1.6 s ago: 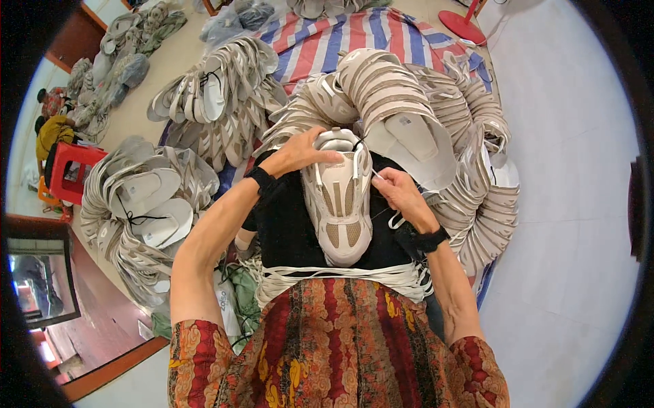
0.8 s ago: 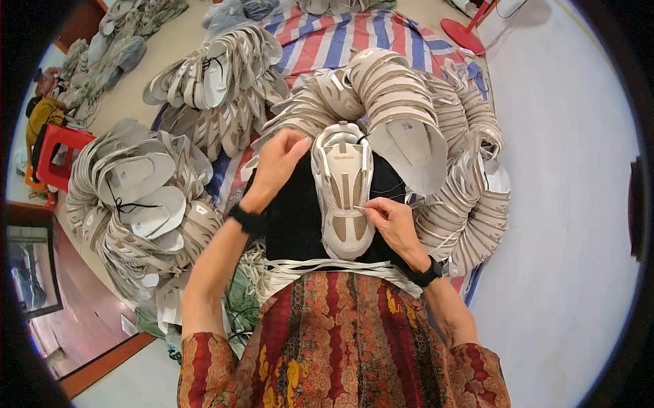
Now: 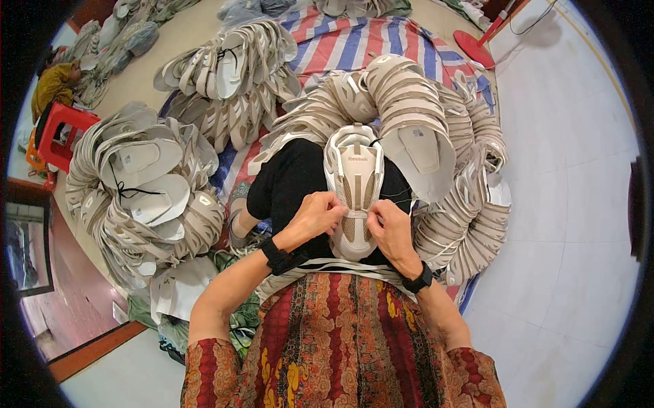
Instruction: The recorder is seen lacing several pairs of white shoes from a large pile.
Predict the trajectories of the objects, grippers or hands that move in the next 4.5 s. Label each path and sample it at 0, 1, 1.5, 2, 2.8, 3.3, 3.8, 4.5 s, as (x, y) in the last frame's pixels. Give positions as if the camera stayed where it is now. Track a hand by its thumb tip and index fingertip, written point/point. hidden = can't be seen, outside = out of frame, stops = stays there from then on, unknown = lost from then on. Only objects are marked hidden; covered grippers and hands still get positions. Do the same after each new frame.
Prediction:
flat white shoelace: (355, 213) (352, 211) (299, 203) (365, 211) (368, 216) (354, 195) (356, 200) (361, 212)
left hand: (345, 208)/(338, 214) (348, 214)/(338, 214) (167, 196)/(167, 197) (336, 202)/(334, 196) (118, 291)/(120, 293) (91, 341)/(90, 340) (79, 336)/(77, 333) (352, 177)/(356, 179)
right hand: (371, 212)/(374, 211) (360, 213)/(359, 208) (383, 213)/(383, 217) (450, 229)/(450, 233) (564, 299)/(566, 302) unknown

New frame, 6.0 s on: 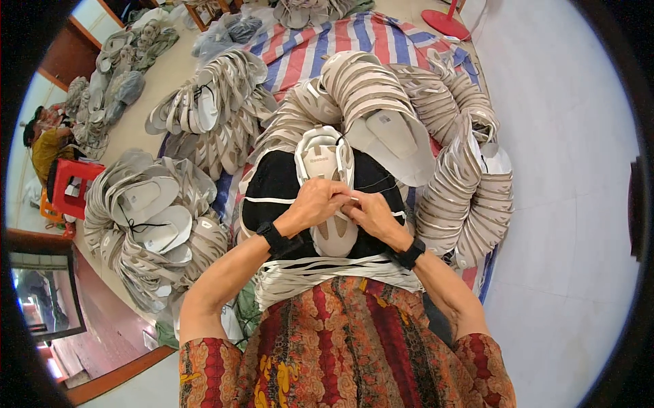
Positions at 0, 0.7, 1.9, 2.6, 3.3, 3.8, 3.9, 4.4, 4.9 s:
flat white shoelace: (340, 207) (343, 208) (324, 215) (315, 220) (320, 215) (329, 208) (330, 210) (329, 206) (325, 209)
left hand: (344, 194)/(347, 192) (340, 201)/(342, 197) (318, 213)/(314, 217) (319, 214)/(320, 188) (322, 213)/(314, 202) (319, 168)/(317, 171) (310, 155)/(310, 163) (311, 144)/(314, 150) (298, 130)/(303, 128)
right hand: (347, 208)/(346, 201) (348, 206)/(354, 193) (329, 204)/(324, 204) (326, 204)/(326, 200) (327, 203)/(326, 198) (330, 152)/(333, 141) (328, 168)/(334, 156) (355, 116)/(349, 118) (311, 134)/(306, 139)

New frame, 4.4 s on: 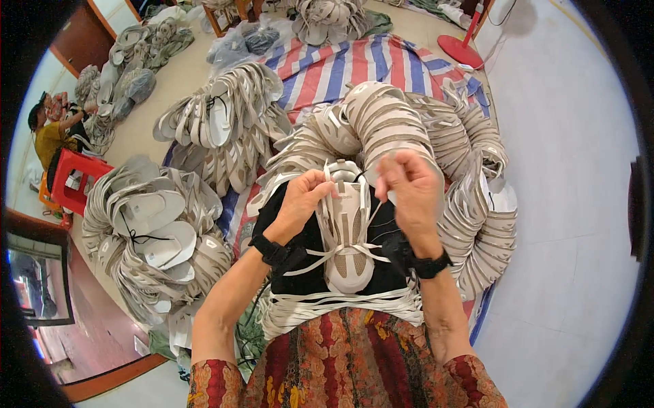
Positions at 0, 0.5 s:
left hand: (332, 182)/(335, 187) (321, 166)/(326, 164)
right hand: (384, 163)/(377, 163) (334, 172)/(328, 176)

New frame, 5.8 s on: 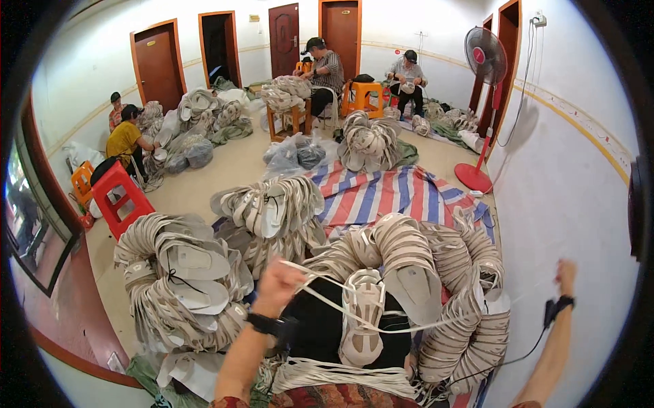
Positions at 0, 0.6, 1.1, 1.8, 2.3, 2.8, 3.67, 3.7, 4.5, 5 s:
flat white shoelace: (358, 321) (355, 326) (364, 324) (361, 329) (362, 327) (373, 329) (368, 327) stops
left hand: (278, 257)/(277, 276) (291, 299)/(287, 297) (355, 314)/(341, 326) (349, 322)/(343, 322) (292, 325)/(291, 324) (135, 338)/(137, 338) (120, 308)/(121, 303) (130, 298)/(134, 294) (356, 302)/(360, 305) (369, 316)/(367, 322)
right hand: (559, 258)/(557, 269) (377, 335)/(381, 341) (377, 318)/(380, 327) (371, 339)/(373, 339) (443, 323)/(446, 324) (576, 311)/(576, 308) (554, 331)/(550, 326) (531, 326)/(526, 323) (379, 327)/(377, 326) (379, 325)/(377, 326)

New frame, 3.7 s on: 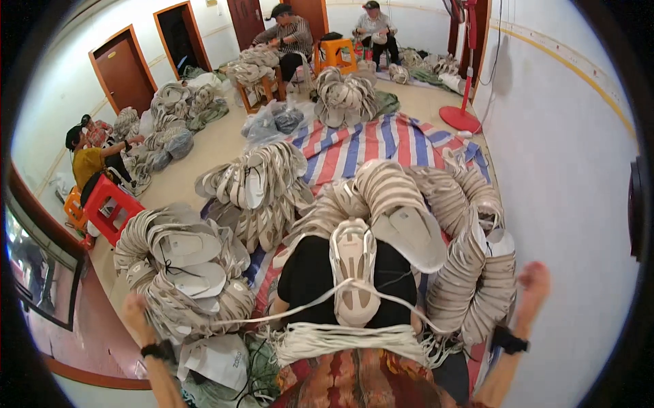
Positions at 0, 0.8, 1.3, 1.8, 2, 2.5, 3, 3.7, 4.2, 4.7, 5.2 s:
flat white shoelace: (354, 283) (357, 284) (361, 285) (366, 285) (367, 285) (365, 287) (349, 293) (341, 294) (338, 293) (338, 294) (360, 279)
left hand: (132, 299)/(135, 294) (343, 257)/(348, 259) (361, 270)/(360, 276) (367, 268)/(365, 271) (372, 268)/(368, 272) (366, 268)/(367, 273) (338, 282)/(340, 287) (339, 279)/(337, 281) (331, 283)/(339, 263) (336, 286)/(340, 267) (344, 285)/(339, 271)
right hand: (538, 269)/(532, 264) (374, 281)/(373, 280) (374, 279)/(373, 280) (375, 279)/(376, 282) (372, 276)/(374, 278) (375, 279)/(377, 282) (357, 274)/(355, 269) (347, 284)/(340, 278) (339, 275)/(344, 273) (338, 278)/(336, 272) (372, 256)/(374, 253)

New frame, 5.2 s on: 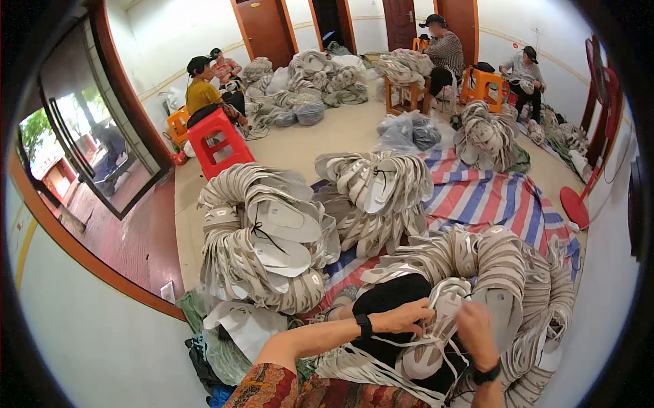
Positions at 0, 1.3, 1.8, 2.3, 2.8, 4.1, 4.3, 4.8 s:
flat white shoelace: (437, 338) (439, 344) (430, 344) (433, 346) (416, 321) (428, 326) (425, 324) (418, 319)
left hand: (420, 335)/(424, 321) (446, 331)/(448, 325) (439, 336)/(445, 330) (438, 335)/(440, 330) (312, 204)/(309, 204) (419, 318)/(426, 305) (415, 313)/(420, 301) (378, 267)/(378, 257)
right hand: (460, 322)/(463, 320) (449, 344)/(448, 330) (447, 343)/(450, 331) (443, 340)/(450, 331) (435, 338)/(441, 333) (437, 336)/(449, 326) (432, 331)/(439, 327) (435, 327)/(440, 325)

